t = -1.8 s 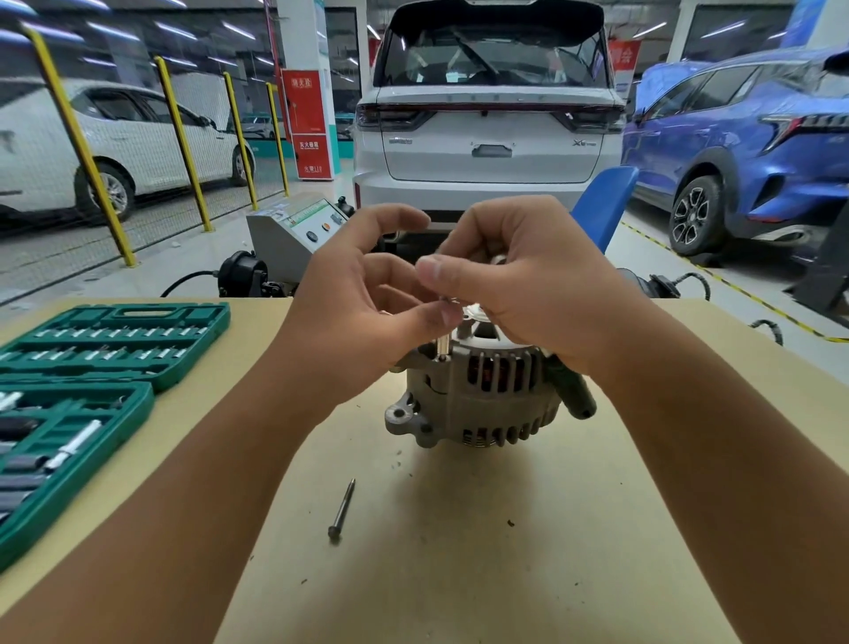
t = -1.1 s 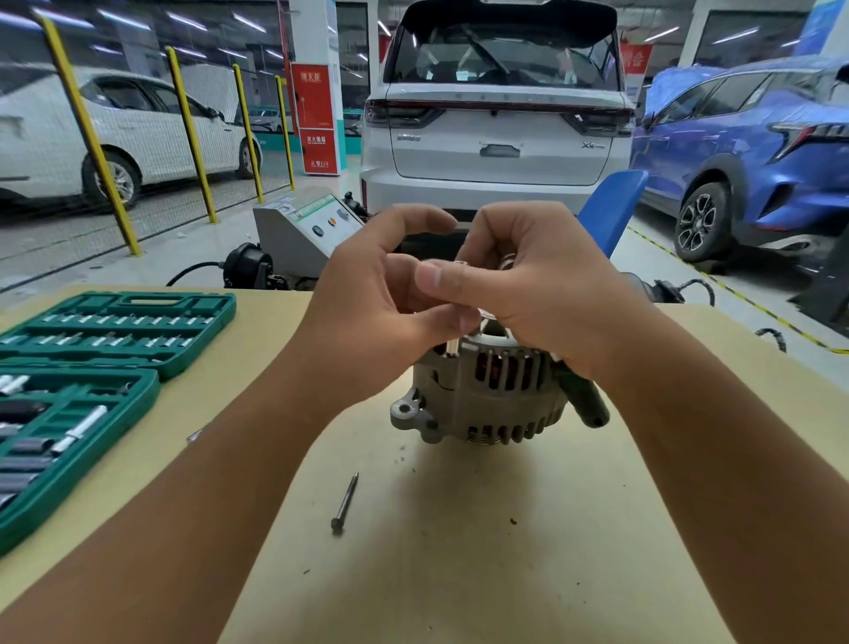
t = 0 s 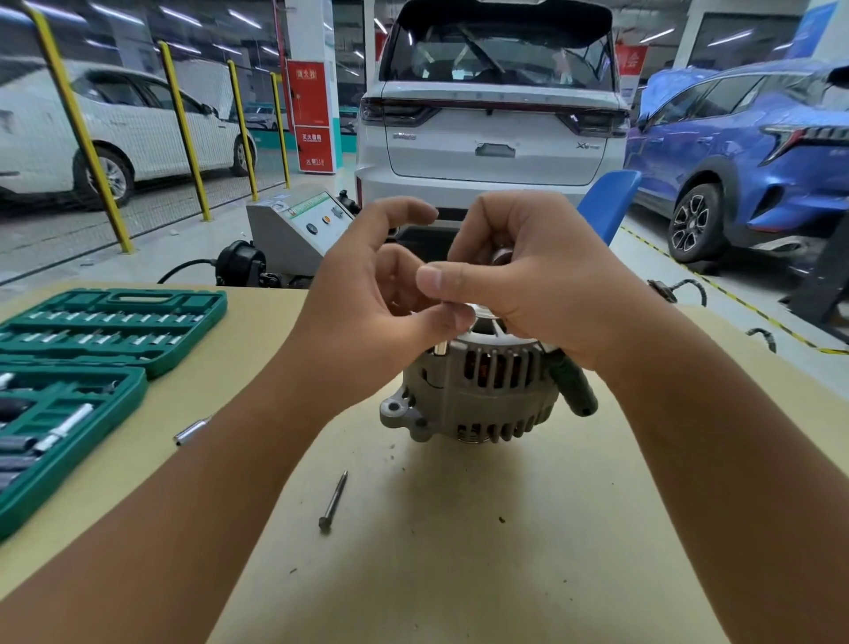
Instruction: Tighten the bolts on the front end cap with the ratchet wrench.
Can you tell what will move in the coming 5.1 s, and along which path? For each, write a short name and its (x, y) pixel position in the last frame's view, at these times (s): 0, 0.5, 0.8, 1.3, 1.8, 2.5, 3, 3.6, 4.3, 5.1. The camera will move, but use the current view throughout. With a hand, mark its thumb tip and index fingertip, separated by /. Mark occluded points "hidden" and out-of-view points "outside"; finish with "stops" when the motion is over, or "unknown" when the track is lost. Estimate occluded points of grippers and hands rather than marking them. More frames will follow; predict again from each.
ratchet wrench with dark green handle: (560, 367) (567, 366) (565, 374) (546, 365) (550, 266) (556, 320) (568, 289) (488, 251) (491, 250) (609, 356)
long dark bolt: (333, 502) (333, 502) (333, 502) (333, 502) (333, 502) (333, 502) (333, 502) (333, 502) (333, 502) (355, 483)
short chrome extension bar: hidden hidden hidden hidden (449, 285) (451, 281) (457, 285) (444, 289) (444, 289) (546, 255)
small chrome socket: (440, 348) (440, 343) (440, 347) (439, 344) (439, 347) (438, 344) (436, 345) (435, 347) (435, 348) (516, 257)
left hand: (469, 315)/(439, 220) (454, 311)/(445, 226) (463, 321)/(448, 227) (465, 305)/(436, 231) (469, 308)/(468, 307) (463, 301)/(475, 312) (465, 297)/(474, 311) (454, 302)/(462, 309) (462, 300)/(468, 309) (339, 487)/(346, 490)
right hand: (423, 275)/(455, 270) (425, 271)/(430, 273) (408, 285)/(442, 289) (415, 271)/(445, 285) (561, 216)/(533, 220) (470, 238)/(487, 295) (466, 245)/(511, 284) (496, 273)/(486, 285) (487, 270)/(493, 279) (560, 234)/(562, 279)

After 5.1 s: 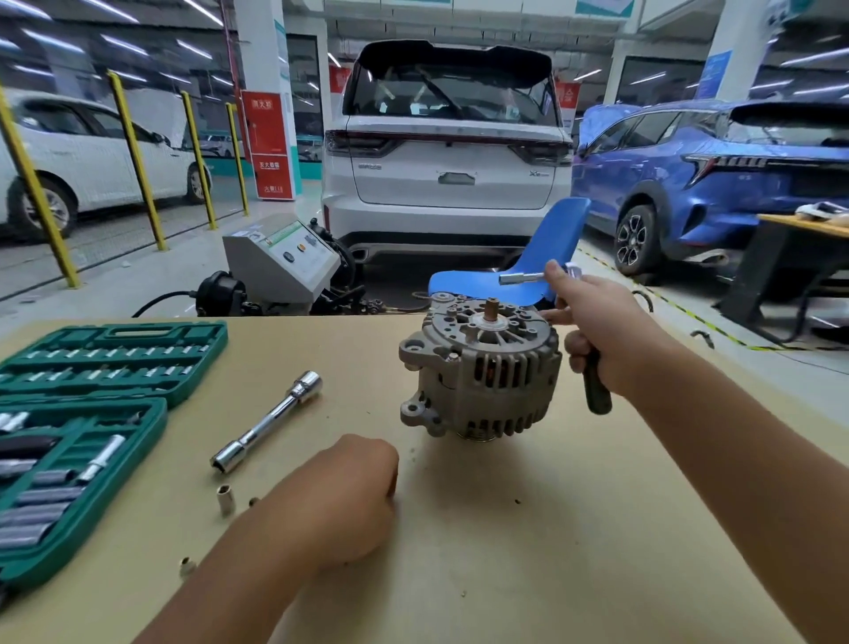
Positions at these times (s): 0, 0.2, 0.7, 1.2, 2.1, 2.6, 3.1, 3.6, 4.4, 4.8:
ratchet wrench with dark green handle: (592, 356) (591, 381) (635, 309) (597, 264) (509, 272) (472, 267) (478, 282) (487, 262) (492, 272) (495, 279)
short chrome extension bar: (535, 276) (537, 295) (564, 225) (523, 197) (472, 304) (449, 299) (456, 301) (452, 301) (448, 294) (462, 294)
small chrome socket: (509, 279) (512, 296) (534, 231) (489, 207) (461, 333) (450, 343) hidden hidden hidden (459, 344)
left hand: (375, 487)/(380, 490) (381, 470)/(395, 470) (447, 340)/(461, 318) (451, 325)/(465, 292) (449, 348)/(455, 325) (462, 312)/(457, 320) (475, 306)/(470, 315) (466, 316)/(470, 317) (455, 301)/(459, 312) (475, 305)/(476, 308)
right hand: (546, 259)/(547, 295) (553, 279)/(543, 312) (583, 202)/(585, 251) (549, 169)/(546, 218) (479, 286)/(474, 280) (468, 287)/(436, 272) (472, 307)/(473, 283) (502, 258)/(468, 261) (492, 288)/(483, 277) (497, 293)/(485, 281)

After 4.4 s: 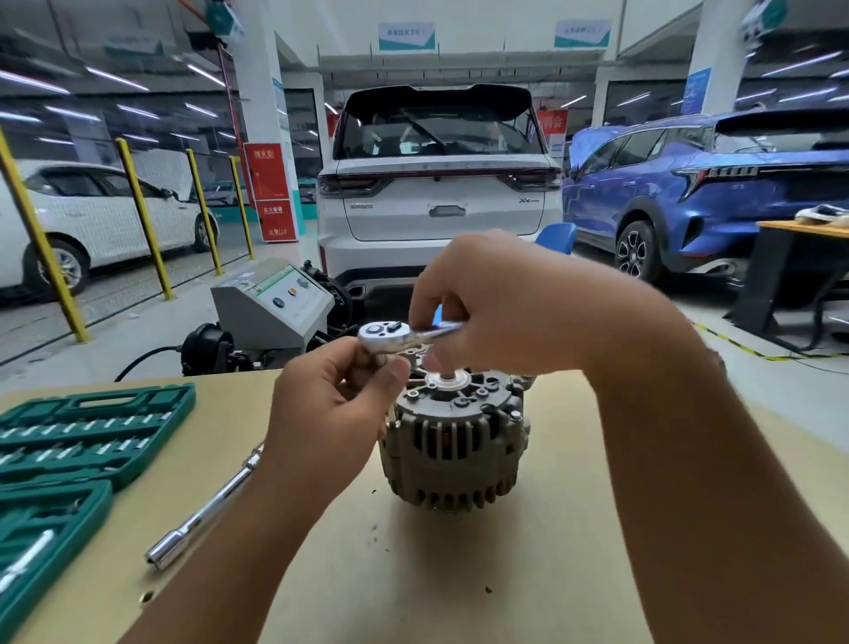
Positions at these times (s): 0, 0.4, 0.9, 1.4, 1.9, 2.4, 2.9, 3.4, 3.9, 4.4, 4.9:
ratchet wrench with dark green handle: (427, 335) (432, 341) (438, 327) (432, 344) (429, 337) (442, 333) (435, 346) (437, 332) (437, 349) (425, 335) (435, 330)
short chrome extension bar: (383, 360) (398, 359) (408, 365) (412, 365) (409, 361) (401, 366) (407, 362) (406, 366) (399, 367) stops
left hand: (397, 365)/(399, 378) (416, 369)/(417, 372) (426, 373)/(435, 384) (425, 377)/(434, 382) (432, 373)/(433, 384) (430, 368)/(431, 376) (429, 368)/(433, 368) (429, 376)/(430, 375) (426, 371)/(431, 366) (415, 369)/(424, 364) (424, 366)/(419, 369)
right hand: (428, 352)/(417, 340) (436, 356)/(420, 344) (448, 324)/(414, 331) (432, 367)/(418, 347) (434, 345)/(423, 346) (450, 341)/(432, 338) (427, 377)/(431, 359) (442, 343)/(414, 344) (422, 378)/(426, 352) (427, 337)/(421, 335) (433, 340)/(414, 337)

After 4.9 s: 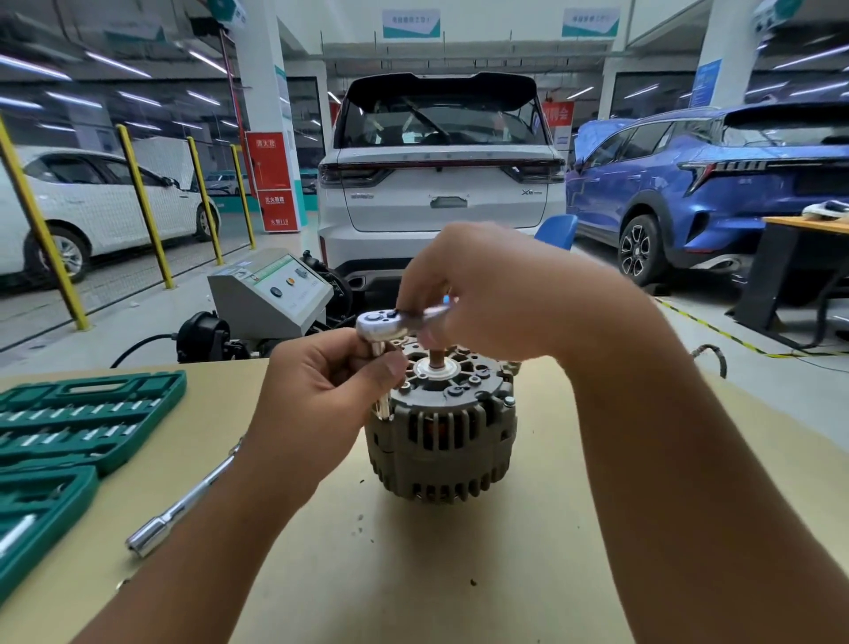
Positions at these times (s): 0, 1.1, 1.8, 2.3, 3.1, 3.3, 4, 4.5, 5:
ratchet wrench with dark green handle: (422, 317) (405, 329) (425, 332) (413, 332) (425, 332) (427, 332) (449, 339) (430, 325) (434, 344)
short chrome extension bar: (379, 349) (390, 351) (383, 354) (394, 356) (394, 355) (396, 350) (403, 357) (402, 356) (410, 363)
small chrome socket: (382, 408) (389, 410) (389, 412) (396, 415) (396, 413) (398, 410) (405, 413) stops
left hand: (410, 355)/(405, 358) (418, 357)/(412, 355) (420, 356)/(411, 348) (418, 363)/(420, 358) (417, 362)/(419, 360) (416, 362)/(420, 361) (420, 364)/(423, 365) (435, 364)/(436, 355) (427, 382)/(431, 359)
right hand: (420, 327)/(400, 324) (408, 340)/(402, 332) (441, 339)/(423, 336) (424, 332)/(414, 334) (436, 345)/(430, 335) (426, 347)/(429, 339) (440, 365)/(440, 348) (441, 323)/(413, 331) (436, 364)/(419, 345)

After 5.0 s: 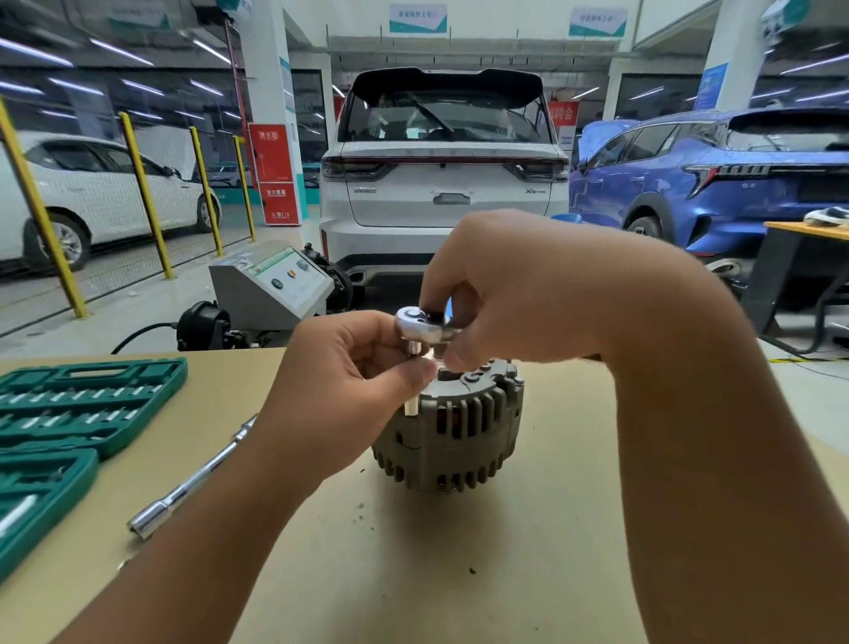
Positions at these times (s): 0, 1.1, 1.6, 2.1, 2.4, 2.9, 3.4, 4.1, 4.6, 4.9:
ratchet wrench with dark green handle: (440, 332) (426, 316) (431, 332) (428, 312) (429, 317) (430, 328) (416, 317) (414, 318) (427, 314) (428, 317)
short chrome extension bar: (415, 351) (405, 348) (407, 351) (399, 347) (403, 351) (402, 347) stops
left hand: (432, 370)/(436, 347) (422, 368)/(427, 344) (437, 358)/(429, 336) (431, 355)/(433, 334) (428, 368)/(431, 350) (424, 359)/(424, 340) (417, 364)/(419, 340) (433, 362)/(415, 338) (435, 377)/(420, 351) (419, 367)/(418, 349)
right hand: (442, 352)/(425, 333) (450, 306)/(415, 304) (428, 346)/(411, 323) (437, 321)/(411, 313) (446, 318)/(414, 316) (434, 345)/(414, 324) (438, 312)/(412, 311) (430, 322)/(425, 320) (444, 322)/(423, 321) (462, 311)/(426, 313)

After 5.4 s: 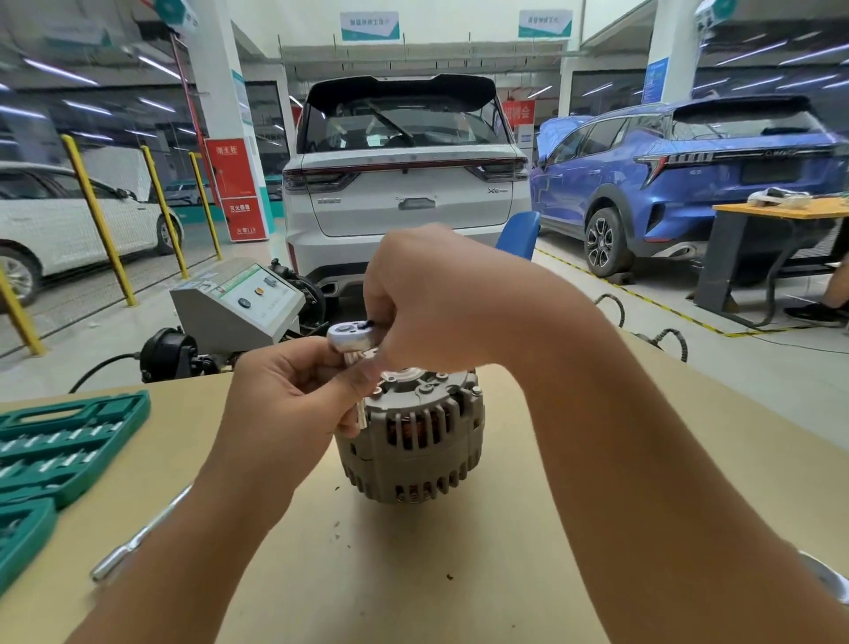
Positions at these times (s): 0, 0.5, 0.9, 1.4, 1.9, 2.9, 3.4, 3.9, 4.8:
ratchet wrench with dark green handle: (366, 335) (377, 333) (373, 333) (371, 338) (370, 335) (364, 336) (288, 330) (567, 441) outside
short chrome extension bar: (353, 360) (354, 367) (354, 364) (345, 363) (352, 360) (334, 361) (399, 366) (464, 371) (331, 534)
small chrome socket: (359, 416) (359, 419) (360, 419) (353, 418) (358, 418) (335, 412) hidden hidden hidden
left hand: (375, 369)/(380, 353) (378, 379)/(383, 365) (381, 380)/(374, 367) (376, 370)/(369, 355) (376, 371)/(378, 363) (347, 364)/(360, 360) (257, 382)/(295, 399) (232, 532)/(234, 550) (317, 527)/(319, 537)
right hand: (386, 332)/(375, 326) (394, 327)/(363, 328) (397, 321)/(374, 321) (391, 333)/(376, 334) (393, 328)/(377, 326) (354, 354)/(342, 343) (234, 350)/(288, 369) (471, 331)/(492, 373) (350, 546)/(332, 521)

